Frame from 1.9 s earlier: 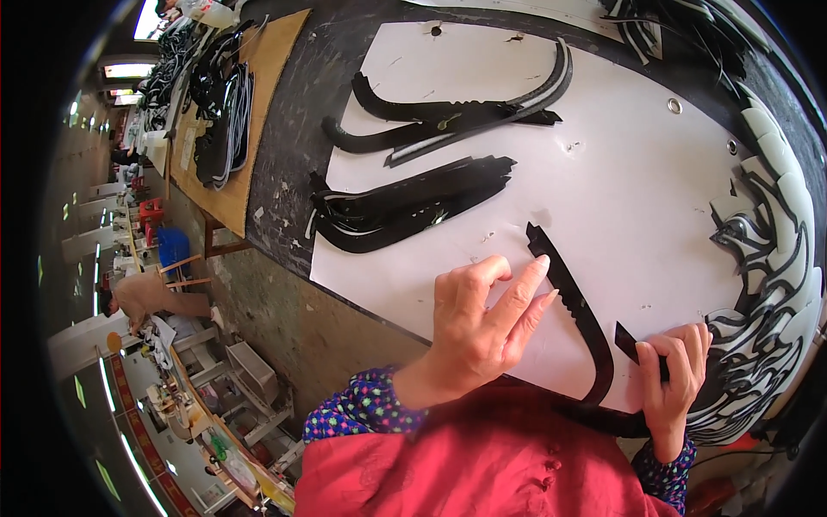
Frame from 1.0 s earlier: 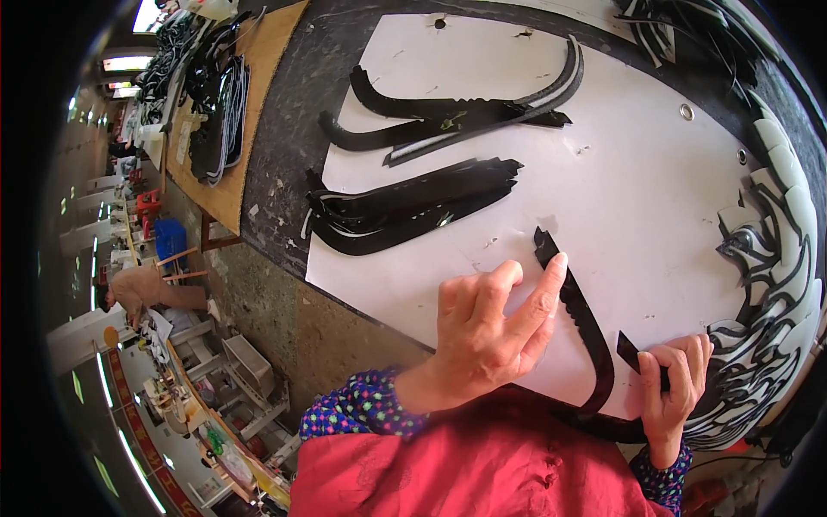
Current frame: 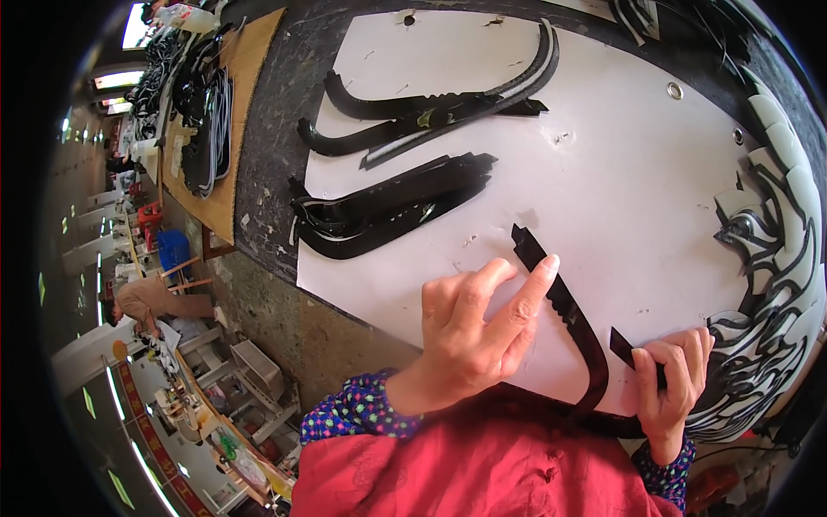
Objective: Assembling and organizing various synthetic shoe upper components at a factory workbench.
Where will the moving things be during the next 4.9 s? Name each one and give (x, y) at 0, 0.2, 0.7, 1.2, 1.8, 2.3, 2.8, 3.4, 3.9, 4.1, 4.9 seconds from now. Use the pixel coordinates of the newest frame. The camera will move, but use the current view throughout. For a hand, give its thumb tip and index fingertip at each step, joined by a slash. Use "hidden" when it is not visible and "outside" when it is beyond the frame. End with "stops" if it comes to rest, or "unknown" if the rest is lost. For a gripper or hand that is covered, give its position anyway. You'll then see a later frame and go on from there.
curved black strip with notches: (576, 323) (577, 324) (578, 323) (576, 327) (541, 299) (514, 269) (497, 300) (505, 303) (504, 293) (506, 289) (512, 273)
left hand: (518, 300)/(541, 263) (515, 303)/(547, 264) (540, 311)/(553, 260) (550, 312)/(588, 295) (563, 325)/(608, 314) (534, 348)/(556, 331) (552, 323)/(560, 312) (557, 313)/(557, 303) (556, 310)/(556, 300) (553, 303)/(554, 294) (565, 302)/(567, 293)
right hand: (636, 351)/(647, 354) (635, 352)/(647, 353) (638, 350)/(648, 352) (645, 359)/(658, 359) (641, 351)/(654, 352) (636, 346)/(650, 346) (633, 346)/(648, 347) (623, 348)/(643, 351) (622, 354)/(642, 355) (623, 352)/(643, 353) (624, 322)/(640, 323)

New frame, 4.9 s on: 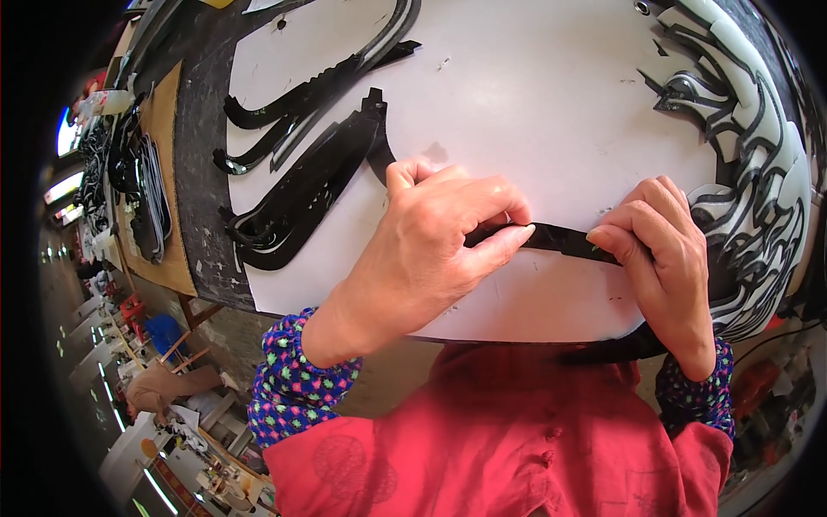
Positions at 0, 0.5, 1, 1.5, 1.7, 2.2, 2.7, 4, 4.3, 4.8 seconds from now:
curved black strip with notches: (446, 222) (443, 223) (444, 223) (436, 225) (444, 225) (443, 223) (443, 222) (437, 203) (428, 205) (427, 302)
black shoe upper panel with white backing: (650, 339) (648, 337) (647, 337) (648, 339) (651, 340) (655, 338) (655, 339) (643, 339) (658, 313) (658, 396)
left hand: (516, 234)/(514, 223) (518, 234)/(513, 223) (518, 236)/(515, 224) (499, 252)/(521, 233) (499, 261)/(517, 239) (494, 264)/(551, 239) (477, 261)/(552, 236) (494, 252)/(508, 239) (483, 258)/(491, 251) (621, 437)/(602, 308)
right hand: (593, 236)/(611, 232) (593, 236)/(607, 230) (591, 235)/(609, 231) (591, 234)/(610, 230) (596, 233)/(608, 228) (596, 231)/(608, 224) (596, 229)/(609, 225) (540, 111)/(525, 63) (636, 218)/(654, 176) (657, 347)/(661, 338)

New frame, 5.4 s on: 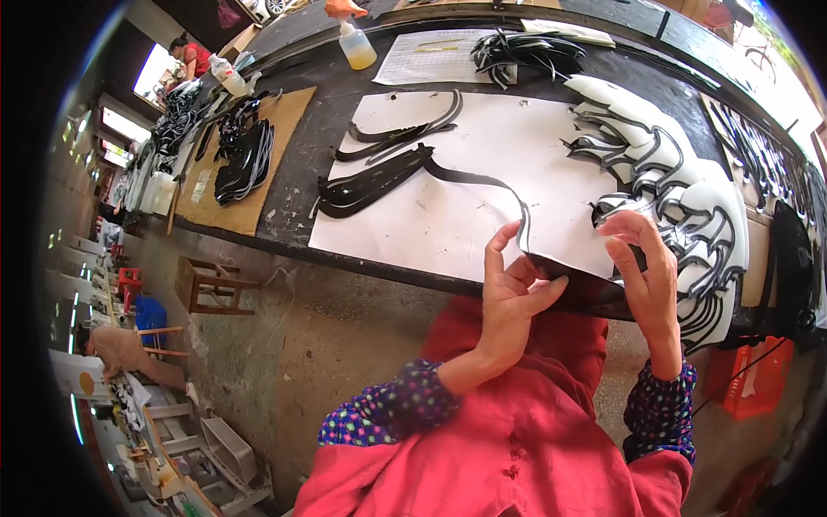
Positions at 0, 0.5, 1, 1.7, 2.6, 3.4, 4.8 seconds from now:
curved black strip with notches: (478, 178) (552, 247) hidden hidden hidden hidden hidden
black shoe upper panel with white backing: (588, 290) (527, 382) (150, 187) hidden hidden hidden hidden
stack of curved black strips: (372, 184) (372, 184) (372, 184) (372, 184) (372, 184) (380, 194) (302, 105)
black shoe upper panel with white backing: hidden hidden hidden hidden hidden (546, 245) (494, 260)
left hand: (562, 284)/(517, 224) (538, 358)/(521, 239) (121, 156)/(136, 128) (251, 137)/(248, 128) (584, 240)/(604, 250) (436, 190)/(436, 164) (292, 96)/(296, 94)
right hand: (604, 246)/(606, 231) (629, 247)/(633, 260) (653, 261)/(658, 246) (708, 266)/(716, 256) unknown

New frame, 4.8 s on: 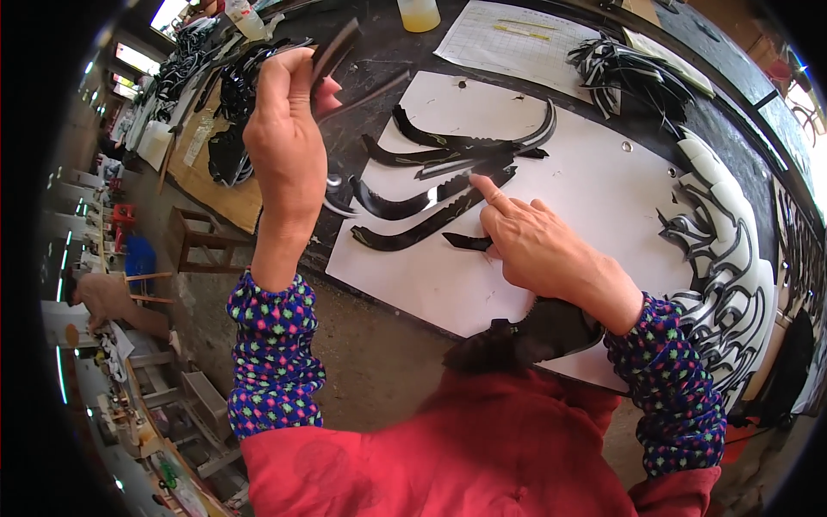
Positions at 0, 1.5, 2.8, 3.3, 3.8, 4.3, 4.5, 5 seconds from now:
stack of curved black strips: (329, 71) (451, 174) stops
black shoe upper panel with white backing: (549, 330) (640, 391) (602, 403) (602, 404) (599, 406) (600, 408) (598, 409) (590, 394)
curved black strip with notches: (362, 98) (466, 263) (479, 272) stops
left hand: (318, 65)/(325, 60) (480, 276)/(515, 268) (520, 335)/(549, 331) (523, 337)/(549, 331) (522, 331)/(554, 325) (520, 330)/(552, 324) (519, 332)/(549, 326) (519, 337)/(544, 328)
right hand: (503, 246)/(501, 235) (612, 381)/(621, 363) (585, 350)/(592, 348) (586, 349)/(594, 348) (590, 344)/(598, 344) (586, 344)/(595, 345) (588, 346)/(597, 346) (585, 343)/(588, 317)

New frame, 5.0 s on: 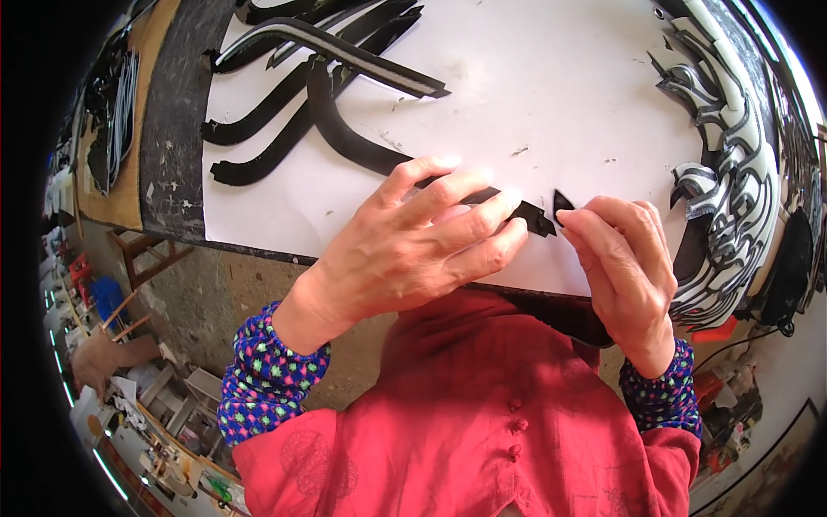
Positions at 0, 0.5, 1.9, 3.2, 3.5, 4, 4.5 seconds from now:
black shoe upper panel with white backing: (594, 321) (587, 321) (592, 319) (628, 310) (626, 303) (618, 303) (619, 304)
right hand: (576, 243)/(577, 209) (560, 239)/(556, 207) (556, 246)/(550, 217) (609, 256)/(610, 244) (600, 246)/(601, 243) stops

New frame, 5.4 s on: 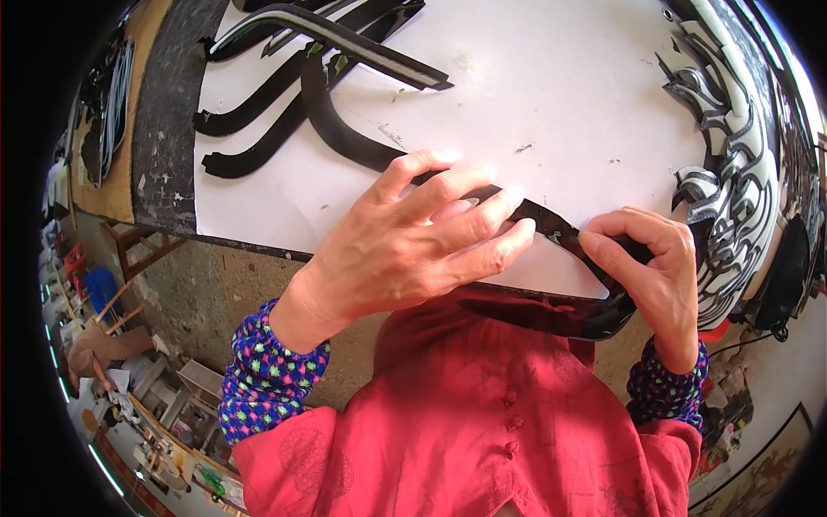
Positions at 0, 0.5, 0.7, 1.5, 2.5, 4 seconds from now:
black shoe upper panel with white backing: (611, 310) (611, 309) (611, 309) (614, 310) (622, 296) (595, 314)
right hand: (591, 238)/(592, 236) (589, 241)/(589, 237) (589, 241)/(590, 237) (598, 248)/(619, 231) (587, 243)/(602, 223) (585, 258)/(590, 221)

